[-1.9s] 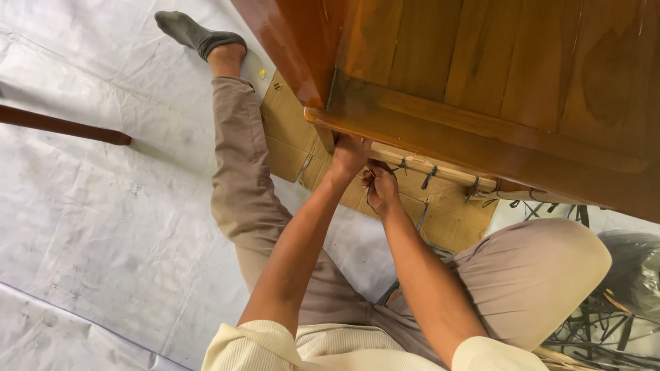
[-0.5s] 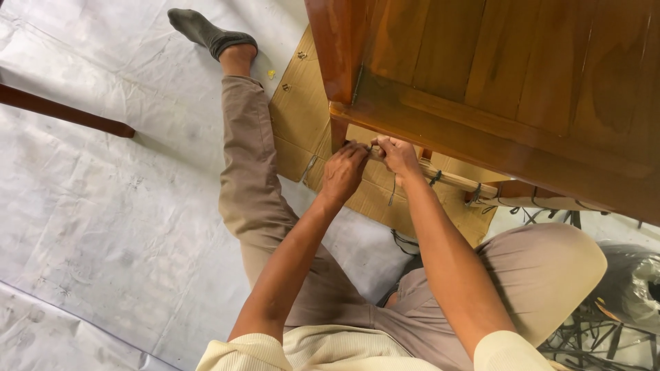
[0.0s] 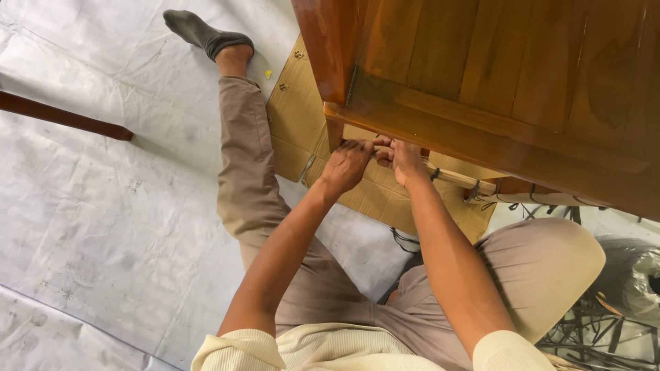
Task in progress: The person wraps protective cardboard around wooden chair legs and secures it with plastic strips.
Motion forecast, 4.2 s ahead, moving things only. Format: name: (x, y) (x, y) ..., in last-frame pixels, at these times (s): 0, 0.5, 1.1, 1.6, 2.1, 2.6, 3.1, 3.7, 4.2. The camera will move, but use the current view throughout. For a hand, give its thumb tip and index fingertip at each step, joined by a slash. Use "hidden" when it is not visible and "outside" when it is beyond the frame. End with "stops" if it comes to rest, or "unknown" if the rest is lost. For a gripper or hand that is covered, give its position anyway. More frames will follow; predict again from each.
short black plastic strip: (375, 149) (369, 156) (368, 154) (365, 150) (365, 159) (372, 157) (375, 154) (372, 153) (369, 154)
left hand: (361, 157)/(368, 150) (370, 153)/(369, 142) (372, 149)/(368, 145) (372, 145)/(366, 143) (368, 154)/(369, 149) (368, 157)/(369, 154) (363, 158)/(368, 155) stops
right hand: (397, 124)/(382, 135) (366, 170)/(363, 170) (361, 166)/(361, 172) (361, 171)/(357, 175) (360, 177)/(359, 169) (374, 168)/(374, 163) (378, 154)/(379, 156) (374, 155)/(374, 154) (370, 159)/(364, 158)

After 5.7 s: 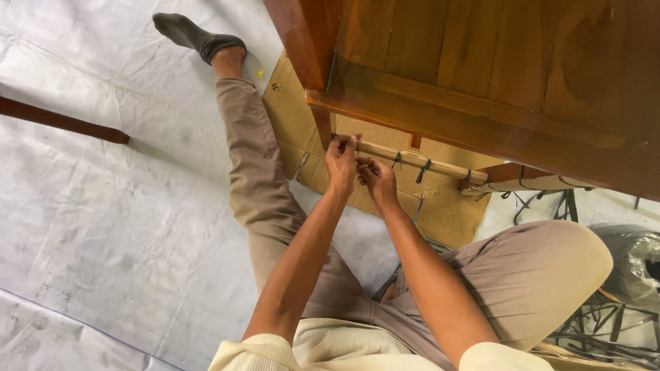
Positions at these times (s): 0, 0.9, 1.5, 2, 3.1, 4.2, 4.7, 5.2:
left hand: (351, 137)/(353, 139) (360, 150)/(361, 140) (358, 147)/(358, 143) (359, 147)/(358, 144) (357, 151)/(357, 145) (357, 146)/(357, 142) (358, 142)/(357, 139) (353, 145)/(352, 138)
right hand: (359, 164)/(355, 161) (365, 153)/(366, 150) (368, 149)/(370, 147) (367, 148)/(366, 147) (367, 151)/(365, 151) (364, 158)/(364, 154) (365, 168)/(366, 169) (362, 181)/(362, 180)

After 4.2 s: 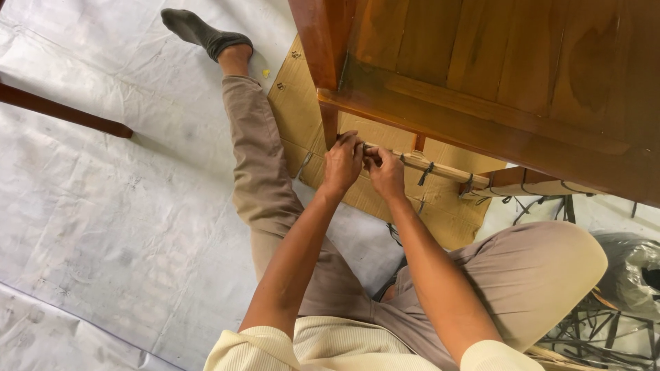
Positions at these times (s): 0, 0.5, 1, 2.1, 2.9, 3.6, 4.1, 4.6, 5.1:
varnished wooden chair: (462, 80) (462, 80) (462, 80) (488, 52) (498, 18) outside (516, 9) (444, 30) (444, 30)
short black plastic strip: (364, 150) (365, 154) (361, 148) (415, 131) stops
large flat cardboard sheet: (392, 139) (392, 139) (392, 139) (392, 139) (418, 85) (422, 59) (417, 76) (401, 98) (401, 98)
left hand: (359, 144)/(359, 140) (360, 140)/(359, 137) (354, 143)/(354, 136) (328, 55)/(337, 49) (364, 25)/outside outside (419, 70)/(422, 35) (401, 185)/(397, 189) (409, 200)/(400, 201)
right hand: (365, 156)/(366, 153) (366, 167)/(367, 168) (363, 180)/(363, 178) (613, 160)/(636, 152) (647, 54)/outside outside outside (451, 179)/(450, 176) (402, 191)/(406, 186)

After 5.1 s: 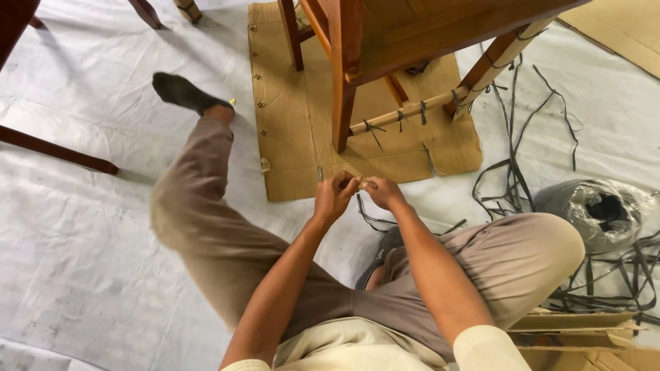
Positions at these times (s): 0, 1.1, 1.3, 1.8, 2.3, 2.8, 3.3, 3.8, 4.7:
curved printed cardboard piece: hidden hidden hidden (566, 324) (566, 324) (575, 323) (574, 314) (622, 288) (392, 166)
left hand: (359, 178)/(354, 183) (394, 186)/(390, 193) (418, 200)/(413, 208) (451, 238)/(447, 240) (457, 255)/(452, 255) (460, 259)/(454, 259) (461, 263)/(455, 263) (470, 261)/(465, 263) (381, 151)/(388, 154)
right hand: (363, 185)/(367, 182) (379, 221)/(380, 218) (394, 234)/(397, 236) (440, 248)/(438, 250) (516, 271)/(530, 280) (550, 310)/(561, 325) (521, 306)/(538, 325) (542, 288)/(581, 303) (421, 183)/(407, 177)

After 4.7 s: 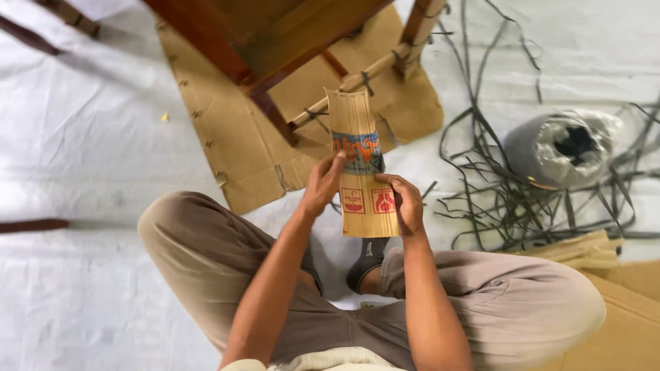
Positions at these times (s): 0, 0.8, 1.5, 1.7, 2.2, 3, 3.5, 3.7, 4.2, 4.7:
curved printed cardboard piece: (361, 165) (262, 129) (252, 130) (244, 130) (246, 129) (260, 137) stops
long black plastic strip: (425, 193) (425, 193) (425, 193) (425, 193) (425, 193) (425, 193) (425, 193) (425, 193) (369, 216) (395, 185)
left hand: (343, 156)/(353, 153) (231, 141)/(245, 134) (236, 124)/(234, 108) (247, 141)/(231, 111) (258, 142)/(238, 116) (322, 185)/(312, 171) (367, 212)/(360, 199) (364, 210)/(355, 200) (355, 202)/(348, 192) (353, 204)/(346, 195)
right hand: (397, 182)/(379, 177) (294, 127)/(288, 131) (273, 122)/(269, 119) (266, 127)/(267, 119) (260, 144)/(267, 120) (320, 171)/(331, 151) (397, 193)/(401, 189) (415, 205)/(415, 199) (390, 217)/(388, 211) (399, 184)/(397, 195)

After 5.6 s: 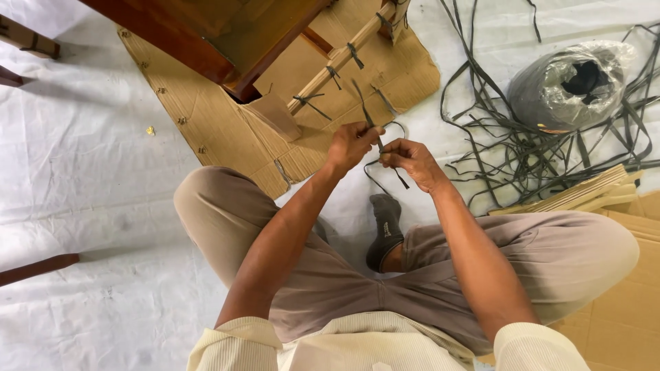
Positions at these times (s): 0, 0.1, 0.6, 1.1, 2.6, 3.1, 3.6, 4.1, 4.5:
curved printed cardboard piece: (272, 114) (272, 114) (272, 114) (272, 114) (272, 114) (272, 114) (261, 109) (258, 109) (263, 113)
long black plastic strip: (382, 147) (380, 147) (378, 141) (377, 136) (341, 139) (301, 139) (306, 134) (295, 129) (276, 130)
left hand: (381, 130)/(377, 139) (375, 124)/(371, 138) (370, 122)/(370, 136) (361, 118)/(364, 127) (338, 127)/(338, 133) (312, 127)/(311, 136) (283, 114)/(230, 93) (277, 98)/(244, 86) (277, 99)/(250, 94)
right hand: (386, 156)/(383, 154) (384, 159)/(382, 158) (378, 151)/(380, 138) (388, 141)/(386, 145) (363, 128)/(360, 140) (324, 132)/(322, 135) (327, 116)/(333, 125) (318, 109)/(324, 117) (296, 95)/(300, 102)

